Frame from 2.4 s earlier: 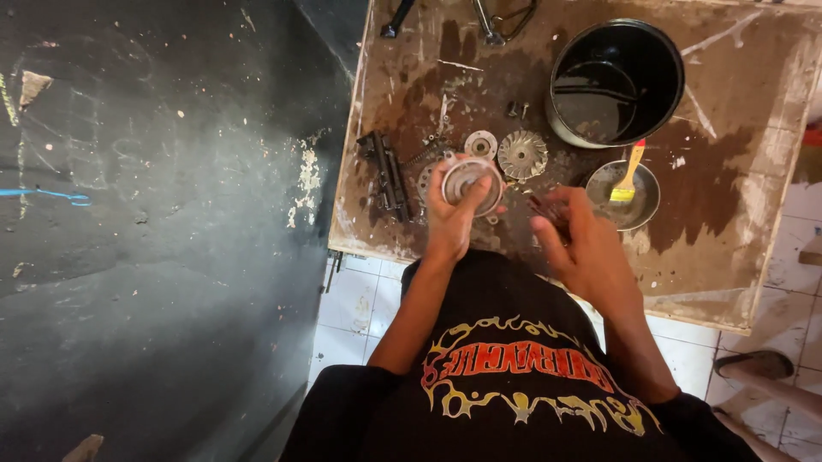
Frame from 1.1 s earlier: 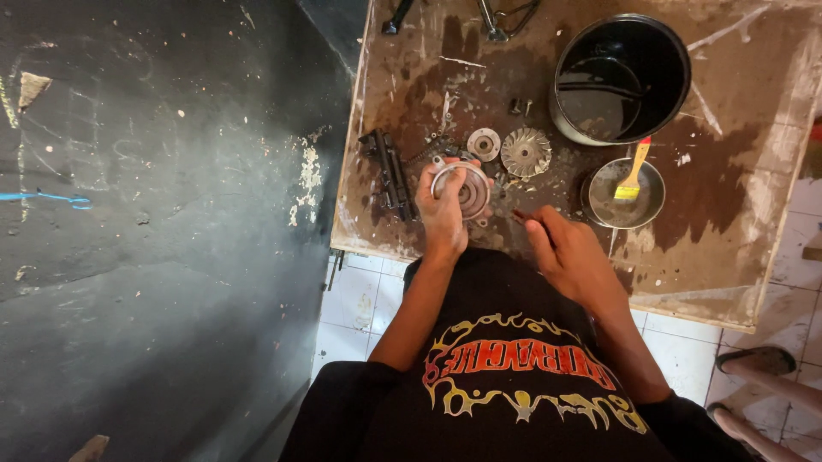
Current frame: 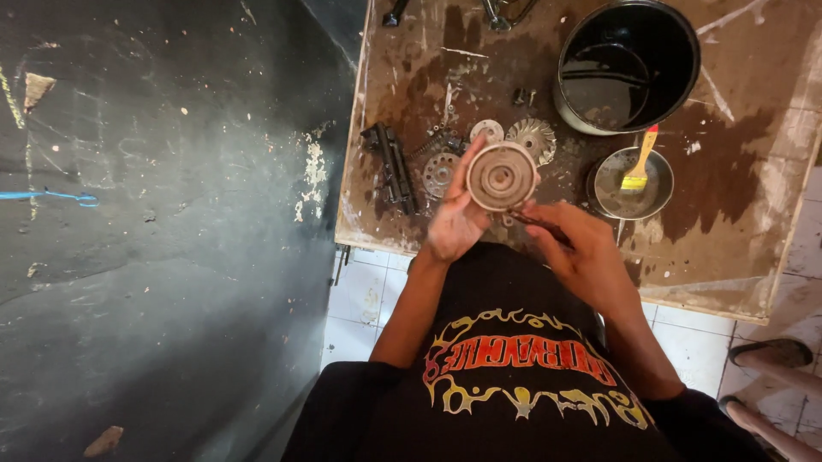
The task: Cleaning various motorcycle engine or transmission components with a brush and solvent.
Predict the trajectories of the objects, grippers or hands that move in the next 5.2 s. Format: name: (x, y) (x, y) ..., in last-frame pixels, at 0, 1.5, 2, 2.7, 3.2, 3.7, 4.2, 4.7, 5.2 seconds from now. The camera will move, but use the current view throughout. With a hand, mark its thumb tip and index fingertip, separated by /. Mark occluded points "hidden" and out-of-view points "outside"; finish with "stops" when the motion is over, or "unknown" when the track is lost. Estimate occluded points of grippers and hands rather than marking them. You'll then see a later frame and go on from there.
round metal housing with mounting ears: (501, 177) (518, 171) (491, 166) (505, 175) (493, 172) (493, 177) (504, 181) (489, 175) (479, 166)
small reddish-brown sandpaper strip: (529, 219) (520, 219) (525, 202) (504, 208) (488, 212) (501, 216) hidden hidden hidden
left hand: (473, 188)/(485, 135) (488, 224)/(491, 136) (416, 178)/(485, 116) (464, 167)/(499, 143) (443, 167)/(483, 132) (451, 181)/(486, 133) (469, 190)/(499, 146) (444, 177)/(481, 147) (445, 178)/(463, 132)
right hand: (531, 231)/(533, 209) (541, 219)/(530, 211) (524, 221)/(531, 200) (505, 227)/(503, 205) (503, 237)/(498, 213) (509, 233)/(508, 206) (511, 221)/(511, 205) (499, 220)/(500, 205) (482, 218)/(479, 204)

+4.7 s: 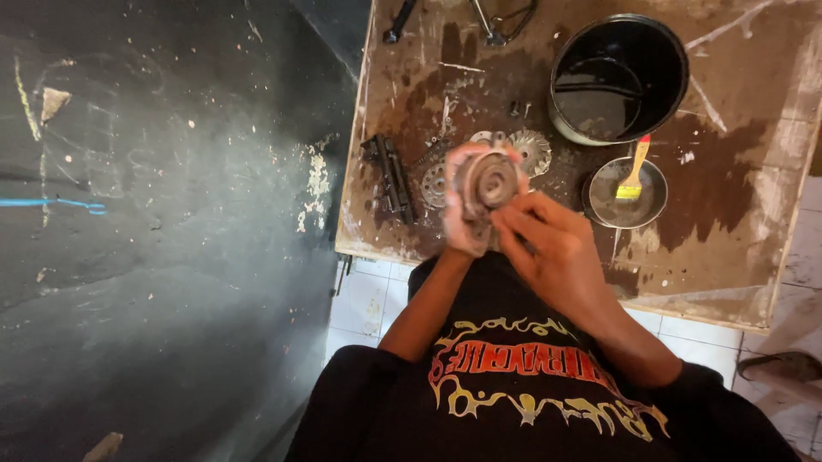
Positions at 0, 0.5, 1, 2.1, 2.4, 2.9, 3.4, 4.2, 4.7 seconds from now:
round metal housing with mounting ears: (492, 185) (483, 176) (485, 184) (474, 196) (485, 216) (501, 225) (491, 210) stops
small reddish-brown sandpaper strip: hidden hidden (510, 218) (618, 203) (633, 201) hidden hidden (602, 196) (602, 196)
yellow paintbrush with red tip: (633, 175) (633, 175) (633, 175) (633, 175) (633, 175) (633, 175) (658, 162) (737, 164) (745, 135)
small smooth metal pulley disc: (482, 137) (482, 137) (482, 137) (482, 137) (482, 137) (482, 137) (482, 137) (512, 121) (505, 131)
left hand: (448, 187)/(483, 158) (449, 188)/(466, 144) (437, 184)/(479, 161) (477, 193)/(475, 171) (489, 210)/(478, 210) (504, 227)/(489, 222) (463, 203)/(448, 197) (497, 151)/(493, 130) (485, 143)/(484, 142)
right hand: (501, 227)/(503, 213) (485, 226)/(482, 212) (519, 225)/(509, 209) (577, 172)/(590, 164) (632, 200)/(642, 192) (627, 200)/(651, 188) (631, 185)/(645, 178) (713, 204)/(696, 200) (675, 186)/(678, 184)

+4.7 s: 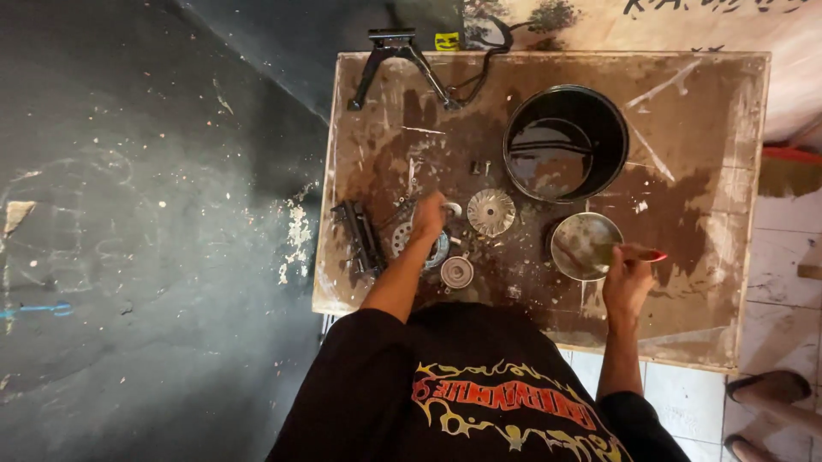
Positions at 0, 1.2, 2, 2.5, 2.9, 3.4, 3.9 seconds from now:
yellow paintbrush with red tip: (629, 255) (530, 364) (395, 372) (364, 404) (340, 398) (422, 362) (383, 350)
small smooth metal pulley disc: (447, 209) (426, 257) (435, 239) (419, 257) (460, 240) (399, 262) (427, 241)
left hand: (444, 202)/(443, 201) (408, 224)/(443, 217) (409, 219)/(448, 211) (393, 232)/(432, 224) (426, 213)/(458, 213) (385, 228)/(409, 241) (409, 225)/(450, 219)
right hand: (616, 249)/(619, 246) (562, 249)/(569, 233) (438, 258)/(434, 245) (424, 294)/(415, 280) (435, 271)/(425, 265) (475, 246)/(483, 226) (423, 245)/(431, 248)

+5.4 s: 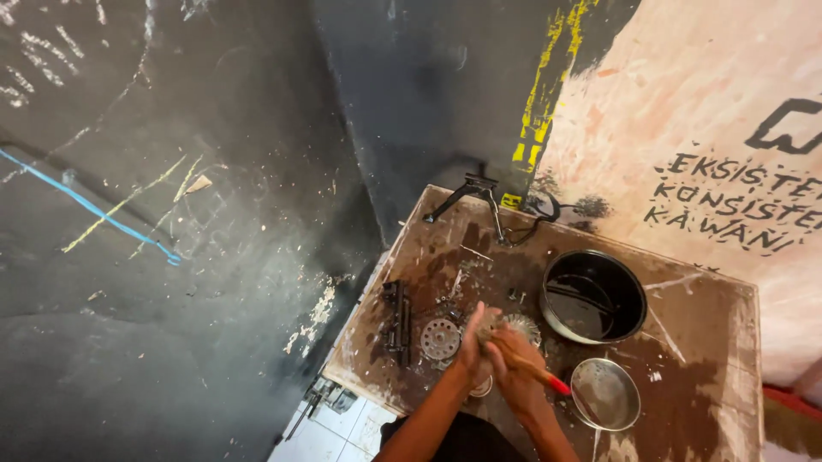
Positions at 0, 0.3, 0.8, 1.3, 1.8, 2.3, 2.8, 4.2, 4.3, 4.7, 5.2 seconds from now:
yellow paintbrush with red tip: (523, 364) (532, 341) (505, 356) (607, 346) (670, 442) (671, 447) (670, 453) (580, 347) (552, 335) (543, 325) (576, 329)
small smooth metal pulley disc: (489, 331) (503, 340) (525, 306) (505, 330) (495, 357) (488, 322) stops
finned metal pulley face: (523, 331) (523, 331) (523, 331) (523, 331) (523, 331) (523, 331) (523, 331) (521, 320) (518, 319) (504, 335) (511, 338)
left hand: (474, 305)/(495, 313) (490, 314)/(511, 311) (473, 299)/(515, 292) (477, 330)/(487, 345) (487, 365)/(478, 368) (447, 361)/(443, 355) (520, 373)/(513, 339) (505, 322)/(521, 325) (495, 323)/(506, 312) (500, 337)/(502, 314) (499, 339)/(510, 336)
right hand: (494, 342)/(494, 334) (521, 316)/(526, 313) (484, 346)/(490, 331) (577, 335)/(577, 338) (642, 421)/(637, 430) (645, 424)/(639, 433) (643, 434)/(637, 449) (540, 339)/(547, 328) (521, 326)/(528, 316) (509, 322)/(511, 316) (559, 321)/(550, 317)

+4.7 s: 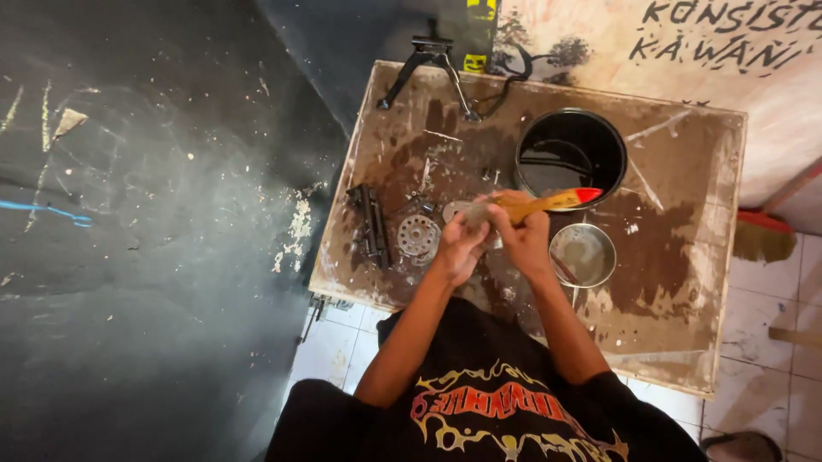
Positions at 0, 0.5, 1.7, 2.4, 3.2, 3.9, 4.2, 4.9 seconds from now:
yellow paintbrush with red tip: (533, 207) (569, 204) (461, 273) (484, 213) (554, 199) (488, 221) (492, 213) (465, 244)
finned metal pulley face: (488, 221) (497, 223) (472, 223) (456, 227) (450, 215) (451, 233) (458, 238) (454, 227)
left hand: (485, 224)/(485, 198) (484, 226)/(495, 220) (431, 214)/(467, 199) (439, 217)/(448, 204) (453, 208)/(445, 194) (432, 207)/(458, 187) (427, 212)/(466, 196) (427, 206)/(465, 189)
right hand: (494, 209)/(496, 202) (551, 197)/(540, 194) (444, 263)/(437, 248) (467, 211)/(463, 202) (519, 193)/(516, 184) (466, 218)/(465, 210) (468, 225)/(464, 211) (456, 236)/(454, 231)

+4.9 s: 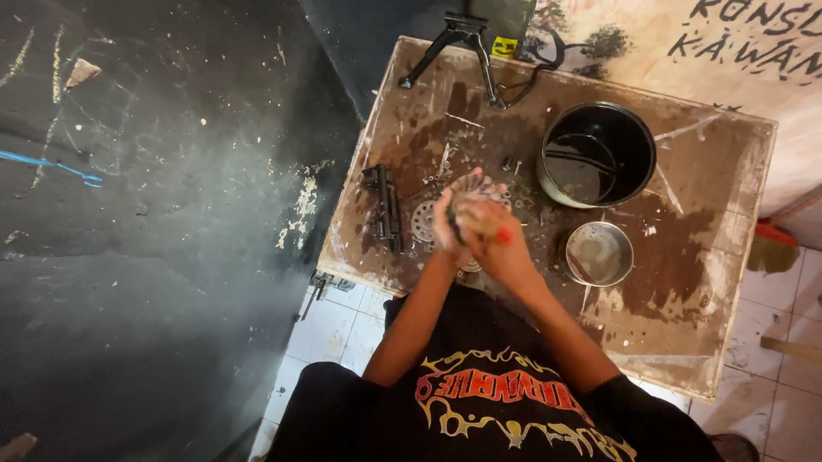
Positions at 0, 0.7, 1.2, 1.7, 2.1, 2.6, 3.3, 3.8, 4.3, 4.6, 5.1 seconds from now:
yellow paintbrush with red tip: (482, 225) (518, 200) (496, 215) (504, 208) (517, 216) (536, 228) (557, 211) (539, 221) (552, 215) (554, 205) (591, 214)
finned metal pulley face: (473, 207) (471, 202) (472, 213) (468, 215) (467, 223) (480, 227) (484, 224) (488, 226) (491, 226) (491, 220) (483, 218)
left hand: (444, 185)/(483, 169) (440, 188)/(487, 183) (442, 191)/(490, 182) (446, 201)/(470, 175) (444, 200)/(468, 181) (473, 219)/(499, 191) (472, 222)/(491, 197) (466, 212)/(485, 190) (468, 206)/(501, 189) (474, 213)/(481, 181) (455, 207)/(482, 178)
right hand: (473, 216)/(472, 211) (489, 184)/(493, 180) (472, 213)/(474, 205) (476, 228)/(474, 214) (492, 218)/(496, 213) (502, 233)/(502, 227) (516, 207)/(518, 213) (510, 215)/(512, 217) (524, 202)/(525, 204) (514, 206)/(510, 210) (547, 198)/(548, 197)

